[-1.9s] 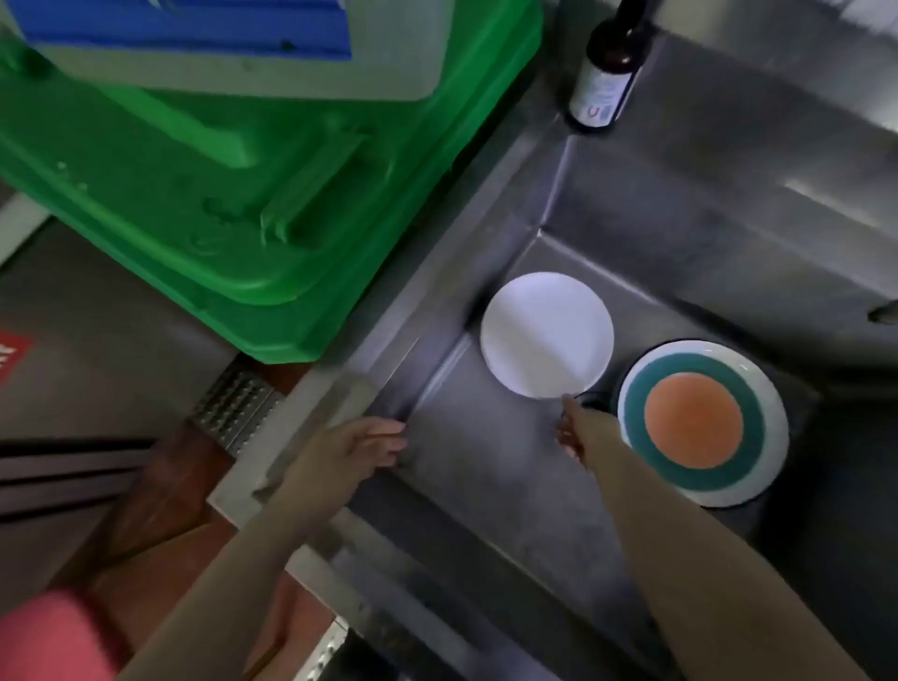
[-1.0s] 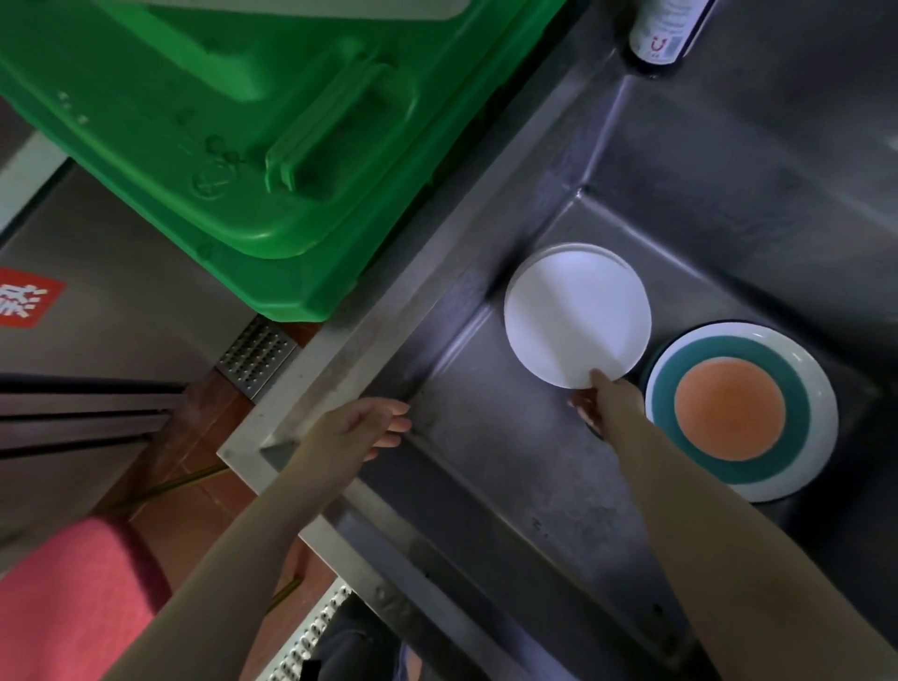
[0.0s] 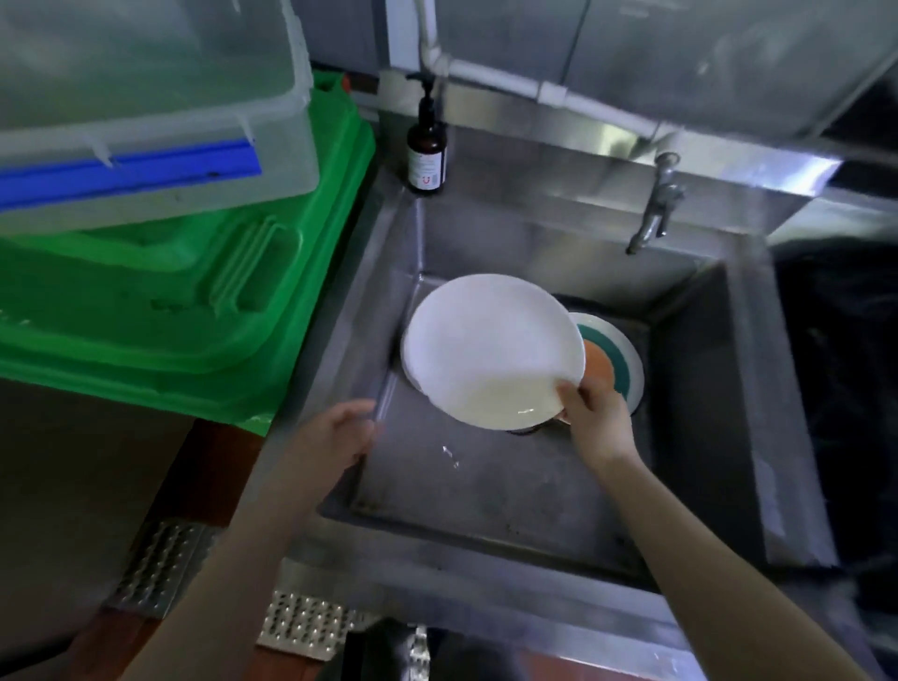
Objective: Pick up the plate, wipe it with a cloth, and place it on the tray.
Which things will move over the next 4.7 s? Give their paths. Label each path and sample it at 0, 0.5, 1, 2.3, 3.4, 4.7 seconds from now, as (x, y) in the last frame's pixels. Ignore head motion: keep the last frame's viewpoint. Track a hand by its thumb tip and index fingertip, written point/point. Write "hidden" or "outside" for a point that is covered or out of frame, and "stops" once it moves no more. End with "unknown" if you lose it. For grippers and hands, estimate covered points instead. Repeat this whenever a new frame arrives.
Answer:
white plate: (495, 351) (537, 402) (624, 448) (874, 478) (664, 462) (761, 436)
dark grey cloth: hidden (838, 663) (838, 663) (838, 663) (830, 649) outside
left hand: (368, 427)/(375, 411) (433, 384)/(429, 378) (485, 394)/(494, 391) (785, 522)/(803, 484) (624, 508)/(634, 471) (681, 514)/(689, 450)
right hand: (560, 381)/(556, 392) (689, 460)/(669, 435) (782, 522)/(753, 485) outside (822, 630)/(876, 598) outside

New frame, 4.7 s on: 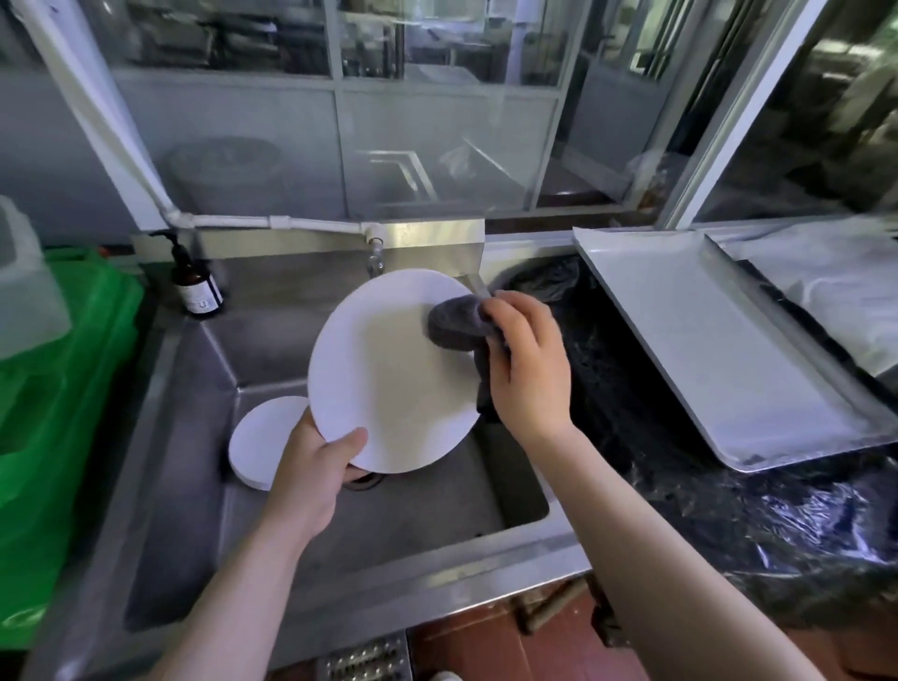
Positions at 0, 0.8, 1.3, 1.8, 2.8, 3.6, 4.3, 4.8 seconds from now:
white plate: (400, 369) (295, 327) (284, 334) (296, 346) (262, 358) (218, 330) (153, 258) (147, 238)
dark grey cloth: (464, 327) (340, 381) (317, 369) (240, 337) (227, 280) (171, 396) (201, 322) (131, 287)
left hand: (364, 432)/(362, 394) (299, 407)/(284, 363) (303, 406)/(283, 362) (291, 435)/(283, 374) (270, 445)/(263, 383) (205, 421)/(218, 367) (108, 329)/(126, 295) (70, 297)/(108, 260)
right hand: (494, 335)/(482, 298) (395, 403)/(344, 405) (366, 405)/(309, 409) (295, 368)/(247, 357) (285, 332)/(220, 277) (266, 410)/(178, 435) (297, 358)/(213, 358) (239, 345)/(137, 328)

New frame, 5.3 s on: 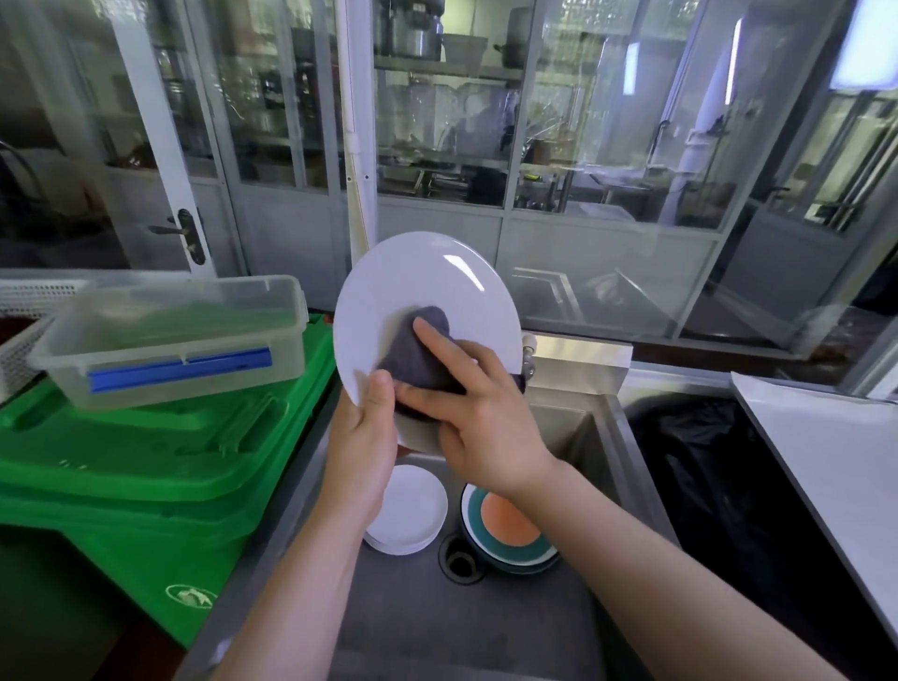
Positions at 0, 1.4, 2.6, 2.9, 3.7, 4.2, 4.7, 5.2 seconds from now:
white plate: (428, 341) (520, 330) (462, 276) (445, 272) (493, 330) (477, 344) (461, 337) (390, 280)
dark grey cloth: (422, 361) (553, 380) (542, 317) (488, 327) (541, 312) (452, 316) (533, 312) (480, 363)
left hand: (381, 366)/(402, 345) (443, 361)/(456, 334) (435, 310)/(443, 292) (441, 314)/(453, 294) (455, 358)/(467, 350) (450, 368)/(465, 361) (426, 372)/(434, 351) (350, 321)/(357, 302)
right hand: (451, 402)/(395, 382) (636, 270)/(547, 283) (535, 342)/(542, 284) (476, 360)/(481, 295) (541, 316)/(522, 280) (483, 345)/(439, 326) (532, 267)/(515, 238) (483, 362)/(464, 324)

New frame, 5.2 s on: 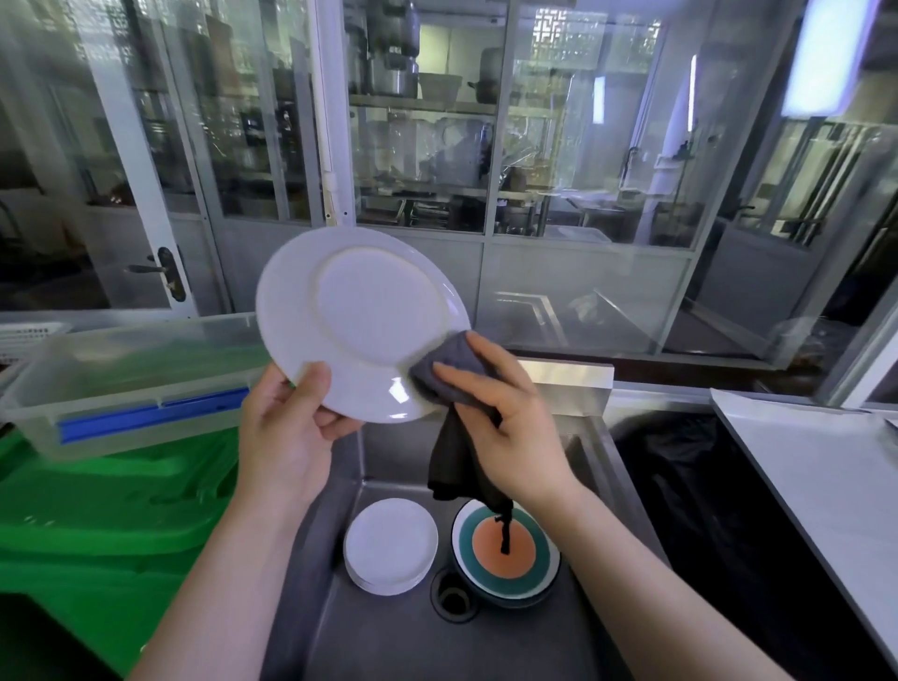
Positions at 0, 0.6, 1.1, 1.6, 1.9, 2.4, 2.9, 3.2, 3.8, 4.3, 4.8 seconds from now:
white plate: (363, 323) (415, 343) (410, 399) (384, 329) (350, 281) (415, 303) (456, 337) (516, 351) (561, 394) (560, 399) (594, 403)
dark grey cloth: (456, 400) (475, 452) (551, 445) (482, 329) (400, 350) (451, 330) (507, 368) (571, 395) (592, 485) (656, 487) (616, 444)
left hand: (324, 364)/(330, 347) (352, 387)/(371, 355) (315, 366)/(350, 357) (326, 343)/(334, 308) (335, 325)/(330, 302) (396, 340)/(405, 326) (434, 372)/(437, 351) (514, 405)/(502, 371) (525, 393)/(496, 346) (508, 445)/(524, 421) (577, 488)/(594, 428)
right hand: (459, 398)/(438, 362) (484, 351)/(478, 337) (506, 347)/(493, 346) (494, 360)/(469, 301) (409, 392)/(396, 312) (465, 361)/(431, 305) (517, 397)/(487, 344) (555, 358)/(550, 322) (611, 412)/(591, 384) (635, 413)/(639, 401) (588, 474)/(578, 447)

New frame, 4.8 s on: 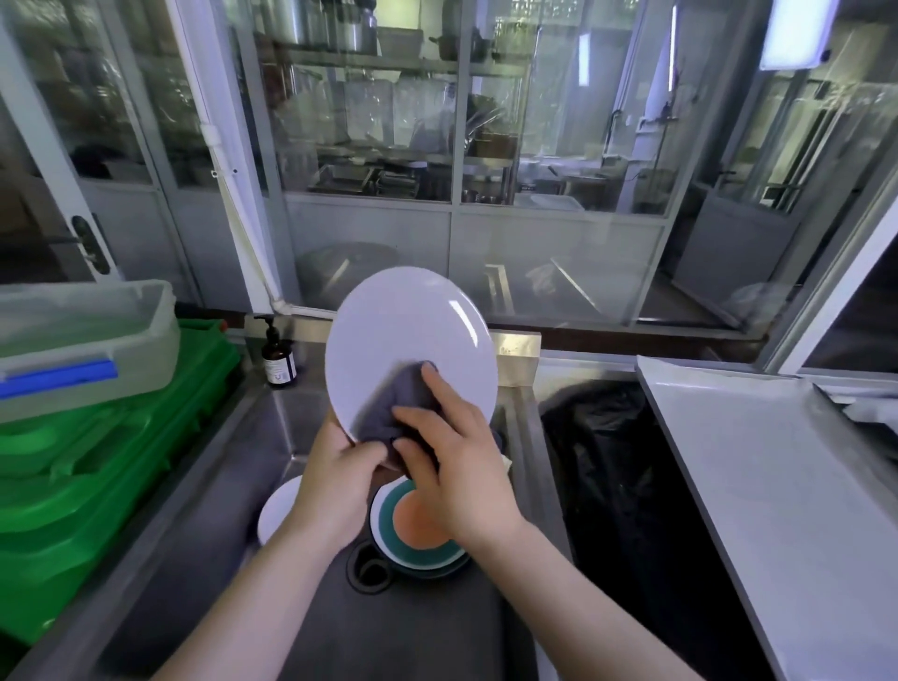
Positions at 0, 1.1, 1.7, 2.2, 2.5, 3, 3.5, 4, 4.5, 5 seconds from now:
white plate: (411, 365) (416, 473) (407, 531) (428, 572) (432, 574) (579, 538) (772, 502) (752, 435) (738, 430) (729, 421)
dark grey cloth: (403, 409) (442, 443) outside outside stops
left hand: (387, 458)/(408, 392) (373, 535)/(390, 481) (341, 581)/(360, 536) (342, 609)/(365, 574) (344, 607)/(370, 575) (500, 532)/(510, 508) (705, 478)/(717, 470) (684, 444)/(693, 425) (675, 454)/(687, 427) (672, 464)/(683, 436)
right hand: (399, 443)/(398, 413) (441, 474)/(439, 434) outside/(541, 675) (484, 651)/(485, 630) (466, 659)/(481, 617) (633, 618)/(645, 585) (839, 560)/(854, 544) (793, 466)/(803, 457) (777, 458)/(792, 455) (781, 460)/(786, 465)

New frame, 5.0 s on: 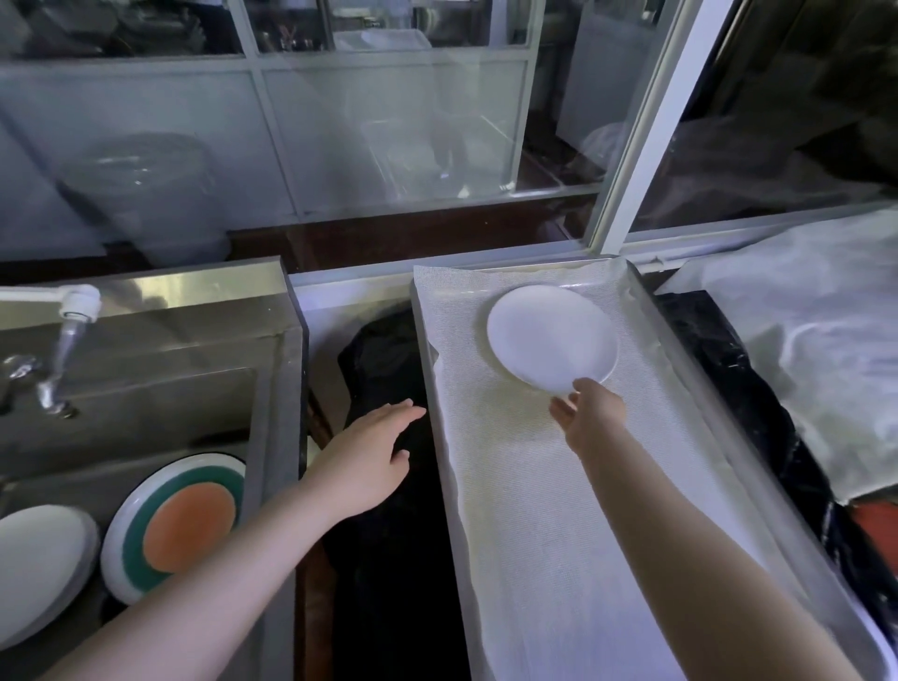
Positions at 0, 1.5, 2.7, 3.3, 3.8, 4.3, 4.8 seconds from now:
white plate: (38, 571) (38, 571) (61, 565) (59, 585) outside outside outside
left hand: (405, 445)/(425, 397) outside outside outside outside outside outside
right hand: (568, 385)/(575, 388) outside (28, 613)/(56, 613) (34, 625)/(59, 612) outside outside outside

